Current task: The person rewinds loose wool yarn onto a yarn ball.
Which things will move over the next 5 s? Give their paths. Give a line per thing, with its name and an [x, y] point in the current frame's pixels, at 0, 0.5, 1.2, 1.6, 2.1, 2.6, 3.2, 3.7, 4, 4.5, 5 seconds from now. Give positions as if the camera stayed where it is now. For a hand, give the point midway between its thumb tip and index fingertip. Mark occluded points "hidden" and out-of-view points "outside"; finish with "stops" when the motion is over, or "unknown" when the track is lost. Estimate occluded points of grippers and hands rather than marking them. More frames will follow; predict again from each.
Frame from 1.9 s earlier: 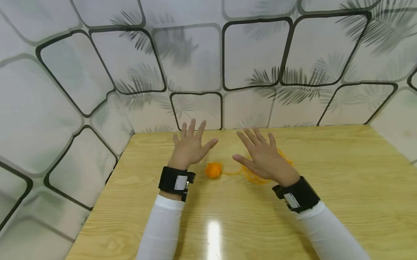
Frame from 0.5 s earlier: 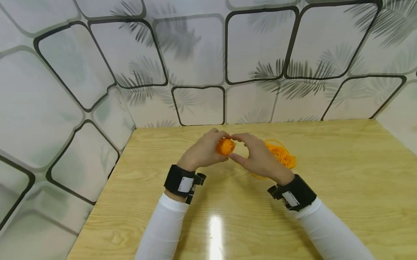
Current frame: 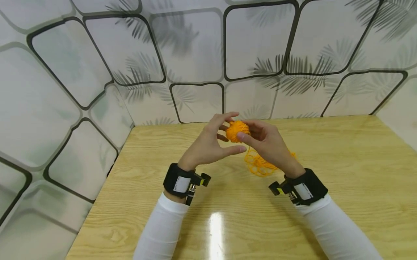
orange yarn ball: [238, 131] [231, 133] [197, 139] [193, 143] [207, 155] [207, 154] [208, 154] [222, 154] [218, 155] [205, 155] [202, 155]
loose orange yarn: [265, 163] [264, 162] [272, 155] [272, 155] [273, 154] [273, 154] [270, 157] [275, 154] [275, 154] [275, 154] [270, 154]
left hand: [241, 132] [238, 130] [207, 139] [200, 141] [210, 151] [213, 152] [212, 155] [227, 155] [224, 160] [207, 156] [226, 155]
right hand: [239, 130] [242, 137] [287, 125] [309, 112] [284, 115] [272, 129] [266, 146] [222, 157] [219, 157] [245, 156] [253, 161]

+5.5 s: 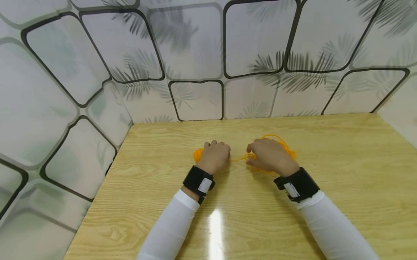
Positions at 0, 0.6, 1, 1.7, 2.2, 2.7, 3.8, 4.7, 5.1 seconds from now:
loose orange yarn: [272, 152] [266, 160] [265, 160] [268, 160] [267, 161] [265, 161] [267, 155] [272, 156] [272, 154]
left hand: [229, 158] [221, 152] [245, 158] [246, 144] [249, 153] [247, 153] [255, 140] [257, 135] [240, 129]
right hand: [246, 157] [244, 156] [243, 155] [257, 147] [249, 151] [249, 151] [254, 140] [259, 137] [266, 134]

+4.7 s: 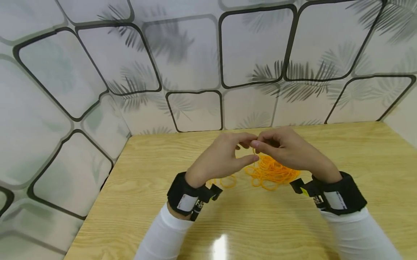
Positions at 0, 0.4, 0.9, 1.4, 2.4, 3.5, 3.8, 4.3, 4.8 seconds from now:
left hand: [256, 147] [238, 141] [250, 151] [231, 140] [240, 138] [243, 139] [216, 127] [257, 143] [254, 147]
right hand: [257, 149] [265, 146] [256, 149] [263, 147] [268, 142] [265, 144] [279, 135] [259, 145] [258, 143]

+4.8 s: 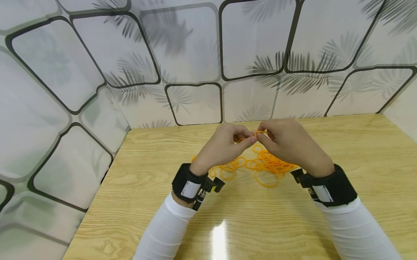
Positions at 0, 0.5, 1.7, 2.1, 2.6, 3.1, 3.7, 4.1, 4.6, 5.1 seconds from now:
loose orange yarn: [265, 164] [265, 161] [264, 159] [264, 162] [267, 162] [263, 162] [264, 162] [261, 163] [257, 162] [255, 164]
left hand: [254, 141] [212, 127] [225, 121] [214, 138] [270, 136] [238, 132] [257, 124] [256, 134] [220, 149] [262, 132]
right hand: [259, 137] [285, 117] [282, 102] [279, 103] [261, 120] [299, 103] [274, 123] [269, 127] [332, 91] [261, 138]

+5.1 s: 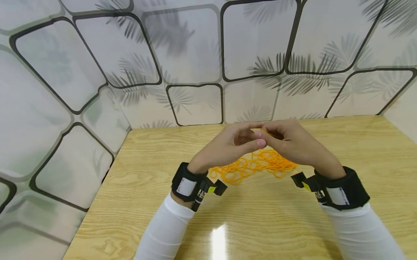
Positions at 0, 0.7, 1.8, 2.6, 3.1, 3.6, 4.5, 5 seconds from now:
loose orange yarn: [255, 165] [253, 163] [253, 164] [249, 171] [248, 171] [249, 168] [249, 167] [245, 167]
left hand: [263, 132] [216, 112] [242, 123] [252, 131] [248, 134] [202, 108] [248, 132] [207, 111]
right hand: [262, 138] [317, 97] [277, 118] [265, 133] [265, 129] [329, 87] [264, 126] [330, 88]

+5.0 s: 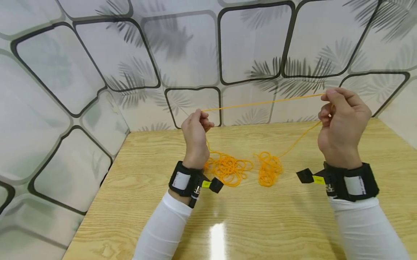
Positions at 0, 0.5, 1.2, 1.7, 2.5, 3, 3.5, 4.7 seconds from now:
loose orange yarn: [242, 168] [245, 171] [239, 169] [243, 172] [233, 167] [238, 172] [233, 167] [235, 170]
left hand: [205, 113] [257, 136] [209, 112] [260, 134] [208, 112] [259, 129] [224, 115] [252, 134]
right hand: [324, 91] [252, 136] [322, 91] [256, 132] [318, 93] [254, 131] [277, 116] [258, 129]

